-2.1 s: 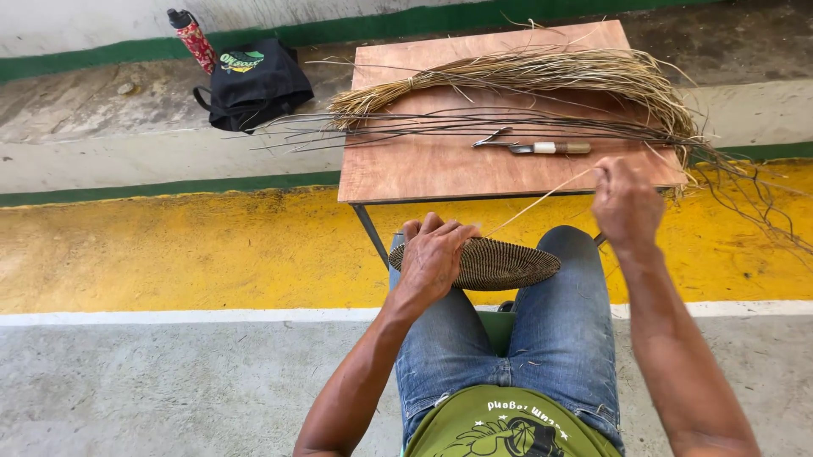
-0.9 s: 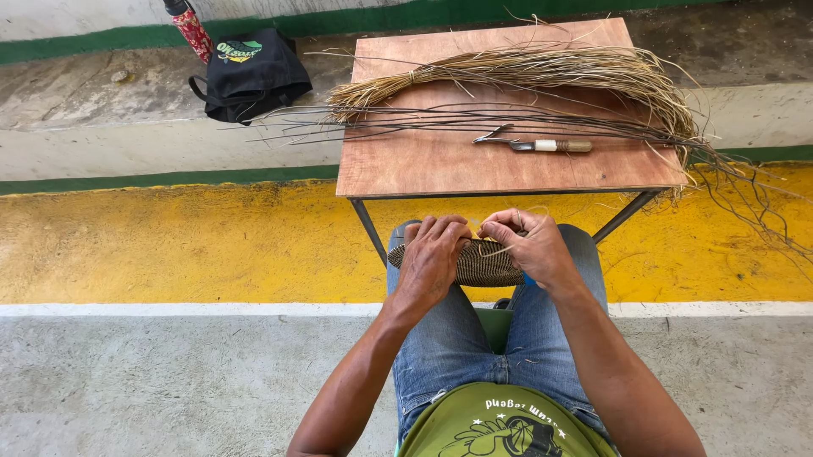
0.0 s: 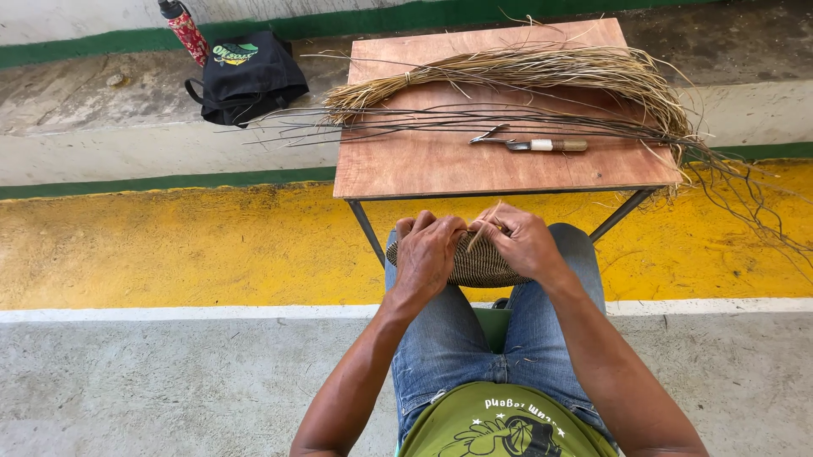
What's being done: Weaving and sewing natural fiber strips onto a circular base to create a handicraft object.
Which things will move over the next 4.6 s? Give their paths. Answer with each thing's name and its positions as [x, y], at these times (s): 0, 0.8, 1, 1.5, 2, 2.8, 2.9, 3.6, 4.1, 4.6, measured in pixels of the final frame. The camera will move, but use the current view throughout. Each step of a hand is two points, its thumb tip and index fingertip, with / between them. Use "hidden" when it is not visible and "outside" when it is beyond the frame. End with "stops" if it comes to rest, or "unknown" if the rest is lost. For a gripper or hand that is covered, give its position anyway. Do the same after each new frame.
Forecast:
thin pale fiber strip: [481, 228] [477, 206] [477, 208] [469, 235] [455, 290] [484, 264] [488, 248] [489, 250] [500, 251] [498, 246]
left hand: [467, 233]/[463, 229] [462, 219]/[464, 215] [467, 218]/[463, 217] [467, 219]/[465, 218] [467, 219]/[475, 212] [455, 228]/[459, 223] [456, 227]/[459, 220] [462, 226]/[457, 222] [470, 229]/[465, 224] [471, 226]/[468, 221]
right hand: [476, 229]/[473, 229] [467, 230]/[471, 220] [468, 250]/[462, 248] [457, 289]/[449, 284] [432, 407]/[420, 408] [485, 213]/[484, 206] [484, 209]/[483, 203] [479, 209]/[477, 211] [484, 214]/[479, 217] [484, 213]/[480, 218]

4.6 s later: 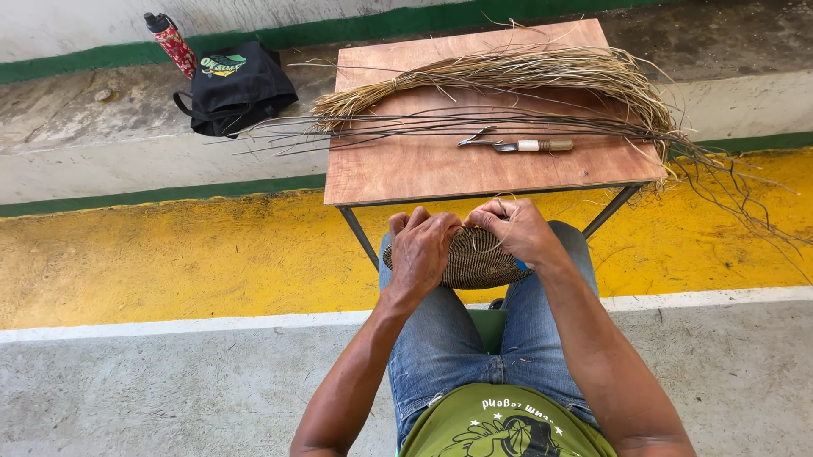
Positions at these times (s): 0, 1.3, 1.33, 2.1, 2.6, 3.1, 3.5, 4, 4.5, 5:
thin pale fiber strip: [489, 248] [463, 195] [461, 193] [446, 280] [466, 241] [480, 247] [480, 249] stops
small blue-handled awl: [518, 263] hidden hidden [477, 330] [514, 267] hidden hidden hidden hidden hidden
left hand: [460, 229]/[457, 224] [457, 222]/[470, 208] [456, 222]/[469, 208] [455, 215]/[466, 207] [449, 225]/[451, 219] [450, 237]/[446, 223] [449, 238]/[446, 226] [450, 240]/[447, 229] [453, 245]/[449, 238] [452, 247]/[449, 241]
right hand: [473, 216]/[470, 220] [466, 229]/[472, 218] [466, 228]/[471, 218] [429, 361]/[423, 362] [497, 211]/[491, 202] [473, 215]/[474, 211] [468, 223]/[468, 217] [467, 225]/[467, 221] [466, 231]/[468, 222] [464, 234]/[465, 220]

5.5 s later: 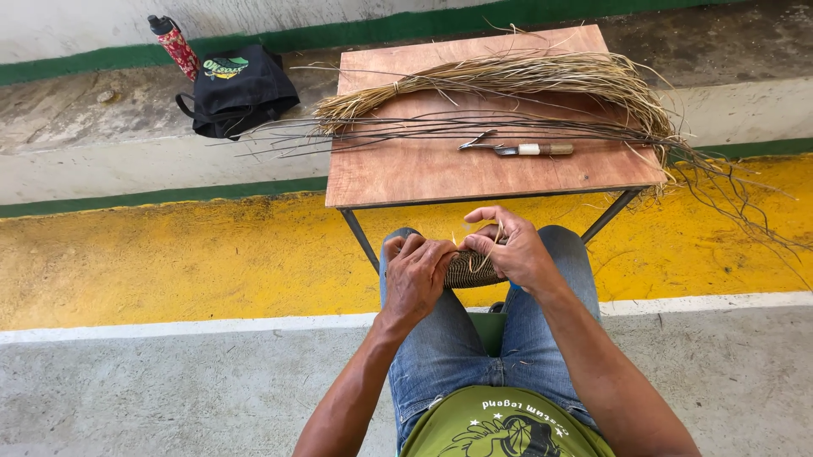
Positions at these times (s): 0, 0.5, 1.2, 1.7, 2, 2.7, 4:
thin pale fiber strip: [485, 259] [466, 265] [475, 261] [466, 199] [476, 183] [482, 186] [478, 226]
left hand: [454, 254]/[452, 247] [447, 265]/[445, 258] [455, 255]/[449, 247] [446, 224]/[448, 218] [450, 224]/[460, 215] [471, 222]/[487, 206] [475, 226]/[484, 214]
right hand: [468, 238]/[468, 219] [480, 268]/[482, 256] [478, 255]/[483, 248] [462, 227]/[466, 217] [475, 204]/[478, 204] [492, 222]/[500, 214] [467, 267]/[462, 260]

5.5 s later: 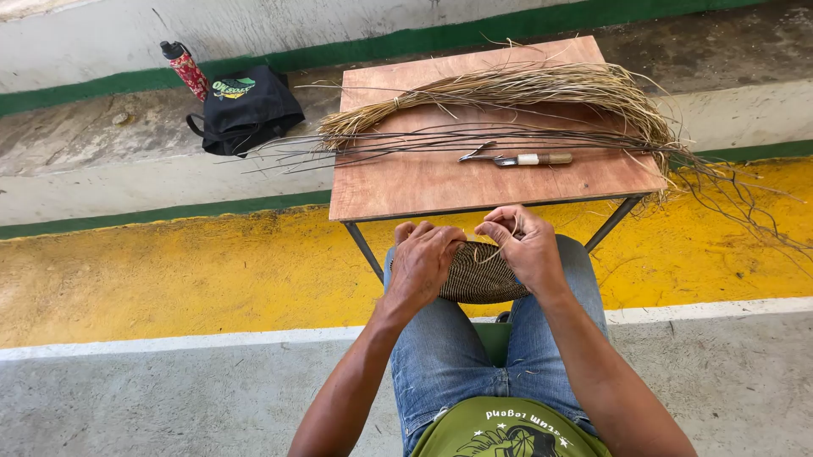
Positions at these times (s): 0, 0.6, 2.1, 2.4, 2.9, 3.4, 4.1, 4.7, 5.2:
thin pale fiber strip: [493, 255] [490, 254] [468, 214] [467, 217] [470, 214] [474, 224] [479, 215] [464, 216] [477, 232]
left hand: [460, 243]/[462, 238] [461, 246]/[464, 239] [461, 240]/[473, 231] [458, 247]/[473, 237] [461, 259]/[477, 250] [461, 263]/[480, 251] [461, 261]/[479, 248] [458, 251]/[472, 241] [462, 279]/[479, 266]
right hand: [486, 223]/[486, 221] [481, 231]/[475, 237] [493, 233]/[492, 222] [494, 208]/[496, 199] [469, 219]/[471, 236] [474, 222]/[468, 227] [477, 246]/[476, 244] [486, 244]/[491, 235] [468, 223]/[462, 235]

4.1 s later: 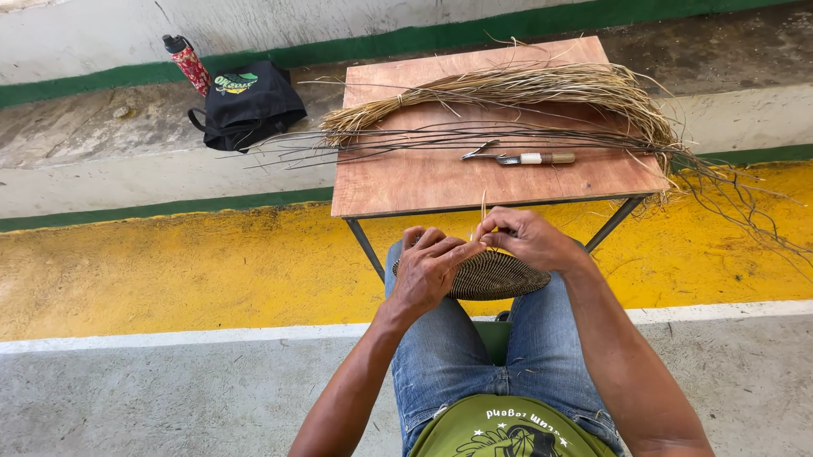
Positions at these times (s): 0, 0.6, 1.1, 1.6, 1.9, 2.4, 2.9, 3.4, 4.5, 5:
thin pale fiber strip: [484, 212] [469, 212] [482, 228] [483, 208] [490, 217] [487, 234] [491, 232] [498, 231] [495, 228] [478, 217]
left hand: [466, 257]/[484, 245] [463, 247]/[477, 237] [467, 275]/[484, 262] [464, 265]/[480, 253] [464, 264]/[478, 251] [464, 258]/[469, 244] [464, 258]/[467, 247] [464, 258]/[467, 246] [467, 254]/[467, 243] [459, 243]/[461, 234]
right hand: [482, 242]/[481, 241] [491, 241]/[496, 232] [473, 220]/[467, 232] [483, 245]/[480, 245] [501, 218]/[497, 214] [488, 235]/[485, 234] [483, 241]/[482, 234] [490, 231]/[490, 225] [482, 238]/[480, 220] [470, 235]/[474, 208]

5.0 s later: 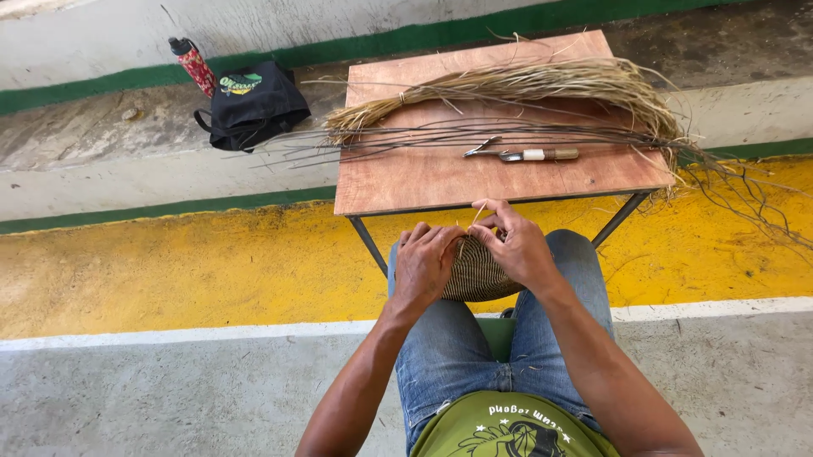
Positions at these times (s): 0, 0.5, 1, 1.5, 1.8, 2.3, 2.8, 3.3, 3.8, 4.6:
round woven fiber base: [473, 268] [473, 268] [480, 264] [475, 267] [472, 267] [471, 268] [471, 270] [473, 275] [479, 280] [467, 284]
thin pale fiber strip: [478, 216] [467, 223] [454, 282] [480, 255] [485, 258] [489, 264] [492, 256] [502, 272] [509, 284] [507, 300]
left hand: [459, 242]/[461, 233] [456, 240]/[456, 232] [455, 237]/[453, 232] [472, 241]/[468, 234] [458, 244]/[462, 227] [459, 246]/[463, 236] [462, 254]/[463, 244] [475, 268]/[473, 258] [473, 284]/[473, 273] [458, 291]/[434, 290]
right hand: [470, 234]/[474, 207] [465, 259]/[461, 252] [446, 358]/[433, 359] [505, 230]/[499, 216] [485, 234]/[485, 222] [480, 236]/[482, 228] [481, 235]/[478, 236] [485, 252]/[483, 256] [497, 278]/[494, 269] [499, 286]/[498, 277]

